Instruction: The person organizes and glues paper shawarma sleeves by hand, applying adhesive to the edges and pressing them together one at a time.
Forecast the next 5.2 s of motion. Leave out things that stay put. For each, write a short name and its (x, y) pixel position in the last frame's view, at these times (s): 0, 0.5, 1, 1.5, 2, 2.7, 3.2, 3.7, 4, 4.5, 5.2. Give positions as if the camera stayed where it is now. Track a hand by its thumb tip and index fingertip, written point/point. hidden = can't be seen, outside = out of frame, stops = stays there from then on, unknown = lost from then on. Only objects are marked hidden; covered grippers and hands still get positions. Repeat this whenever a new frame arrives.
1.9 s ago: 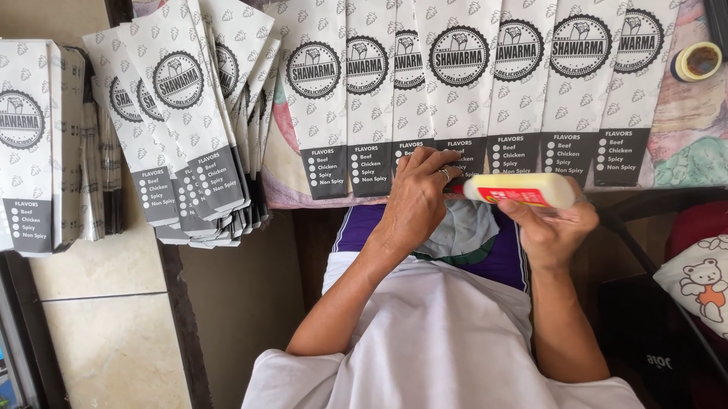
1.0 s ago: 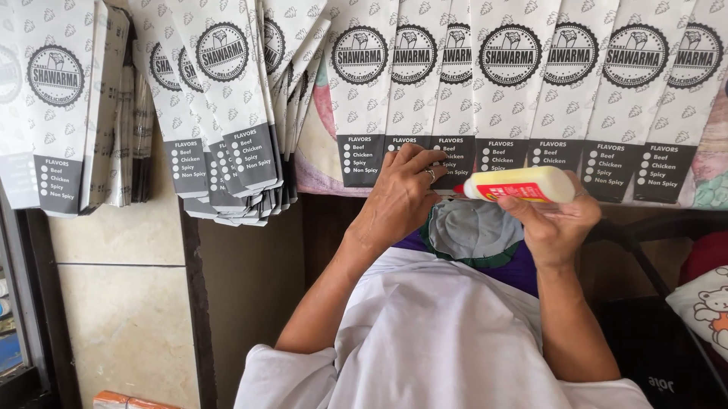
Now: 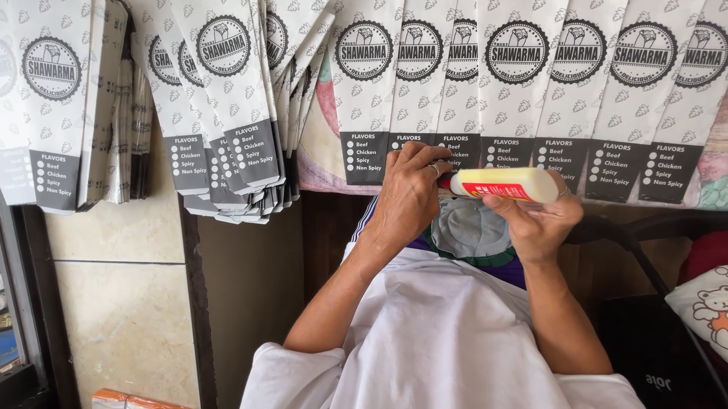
white glue bottle: (504, 185) (561, 184) (469, 178) (496, 178) (457, 178) (448, 169) (411, 166) (429, 170) (410, 169) (601, 164) outside
left hand: (434, 173)/(449, 167) (415, 163)/(425, 157) (399, 195)/(402, 171) (405, 181)/(403, 168) (383, 173)/(402, 166) (360, 184)/(358, 168) (358, 195)/(356, 168) (351, 179)/(357, 168) (331, 175)/(355, 169) (344, 174)/(371, 165) (679, 194)/(692, 183)
right hand: (491, 191)/(512, 186) (548, 189)/(571, 176) (459, 190)/(479, 175) (481, 186)/(503, 174) (445, 186)/(466, 178) (436, 182)/(457, 164) (405, 182)/(423, 158) (422, 184)/(442, 162) (402, 182)/(422, 159) (614, 179)/(615, 157) outside

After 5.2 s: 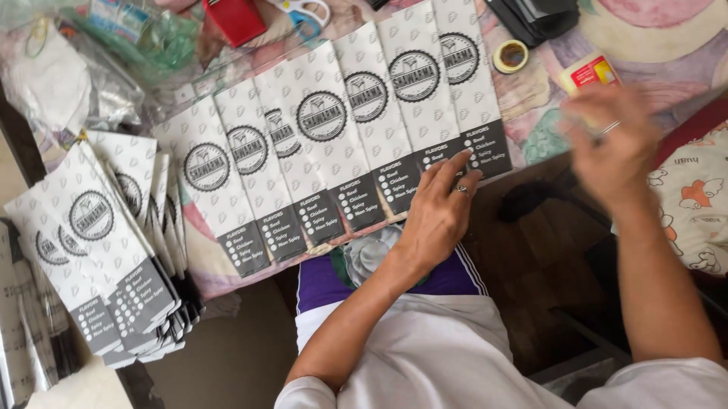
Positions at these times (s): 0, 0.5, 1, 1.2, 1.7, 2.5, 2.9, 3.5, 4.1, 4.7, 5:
left hand: (469, 183)/(472, 170) (483, 176)/(481, 164) (476, 172)/(472, 182) (475, 170)/(480, 173) (475, 172)/(471, 170) (479, 173)/(472, 162) (486, 167)/(474, 163) (463, 179)/(474, 163) (429, 197)/(431, 183) (431, 204)/(439, 196) (431, 203)/(443, 197)
right hand: (567, 116)/(568, 108) (514, 164)/(512, 160) (517, 158)/(512, 161) (509, 157)/(509, 156) (489, 151)/(520, 148) (493, 145)/(516, 142) (493, 144)/(513, 143) (490, 148)/(514, 141) (467, 183)/(465, 170) (471, 187)/(469, 187) (470, 187)/(467, 186)

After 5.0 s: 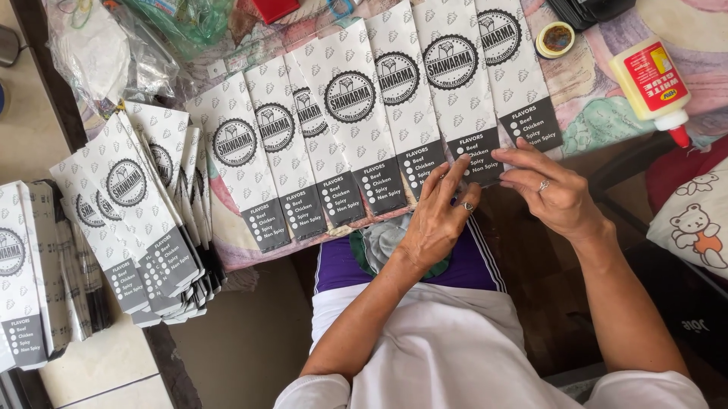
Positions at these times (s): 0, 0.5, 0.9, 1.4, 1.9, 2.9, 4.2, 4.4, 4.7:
left hand: (461, 192)/(474, 186) (469, 178)/(467, 186) (471, 180)/(463, 173) (473, 175)/(461, 167) (468, 180)/(460, 161) (465, 180)/(462, 167) (422, 196)/(414, 200) (423, 193)/(418, 199) (422, 194)/(417, 193)
right hand: (505, 177)/(501, 177) (496, 169)/(500, 170) (495, 163)/(508, 165) (491, 156)/(505, 152) (479, 159)/(504, 147) (483, 160)/(501, 153) (445, 187)/(447, 189) (443, 182)/(450, 189) (428, 182)/(445, 173)

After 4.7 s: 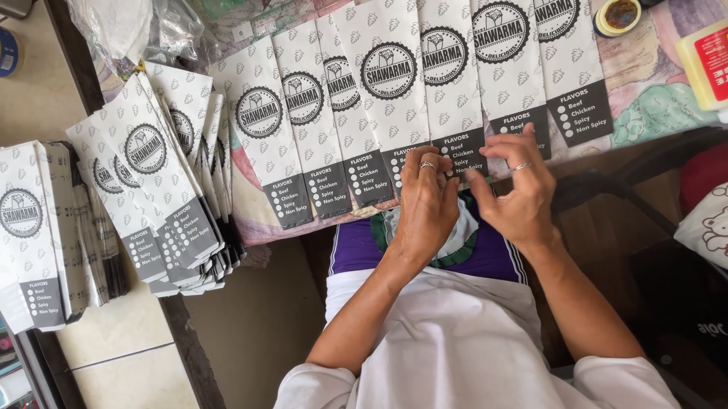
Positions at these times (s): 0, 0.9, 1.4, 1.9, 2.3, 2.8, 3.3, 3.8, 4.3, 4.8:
left hand: (453, 179)/(449, 177) (451, 179)/(447, 170) (469, 178)/(450, 169) (451, 179)/(451, 177) (418, 199)/(420, 188) (407, 201)/(406, 197) (409, 196)/(405, 197) (411, 190)/(406, 197) (404, 192)/(398, 185) (413, 187)/(401, 183)
right hand: (464, 166)/(485, 158) (465, 162)/(485, 157) (478, 158)/(486, 157) (473, 160)/(484, 153) (474, 165)/(465, 150) (435, 192)/(432, 185) (439, 189)/(439, 188) (432, 180)/(443, 188) (434, 175)/(441, 176) (436, 173)/(442, 175)

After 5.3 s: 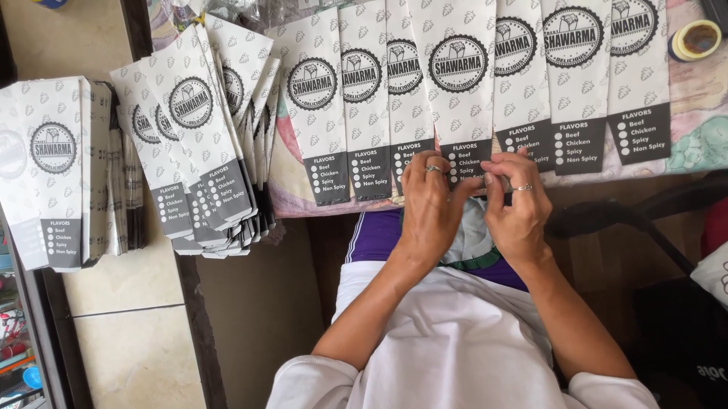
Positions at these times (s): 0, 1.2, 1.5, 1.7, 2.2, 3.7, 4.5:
left hand: (472, 181)/(450, 177) (406, 196)/(403, 187) (404, 199)/(402, 198) (404, 197)/(400, 197) (404, 191)/(398, 196) (417, 183)/(400, 171) (363, 203)/(357, 192)
right hand: (487, 170)/(491, 170) (424, 195)/(424, 184) (429, 196)/(429, 191) (432, 194)/(432, 191) (424, 182)/(436, 187) (424, 180)/(431, 175) (380, 200)/(378, 190)

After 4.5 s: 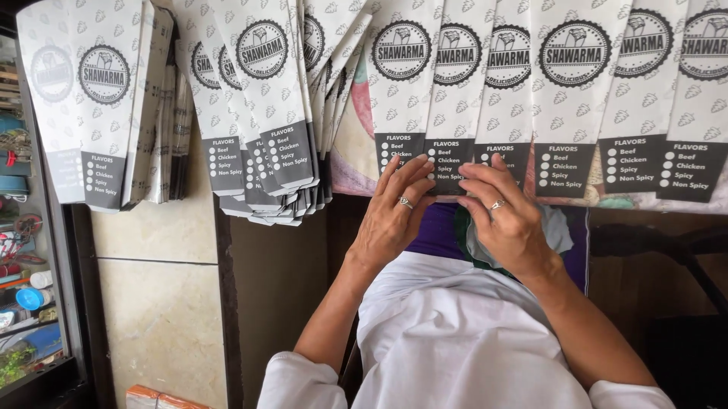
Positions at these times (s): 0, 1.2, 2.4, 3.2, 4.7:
left hand: (436, 192)/(435, 180) (430, 183)/(426, 176) (447, 179)/(430, 163) (385, 191)/(385, 171) (372, 179)/(370, 168)
right hand: (458, 192)/(459, 181) (452, 178)/(465, 171) (458, 181)/(465, 172) (402, 189)/(403, 178) (406, 180)/(411, 174)

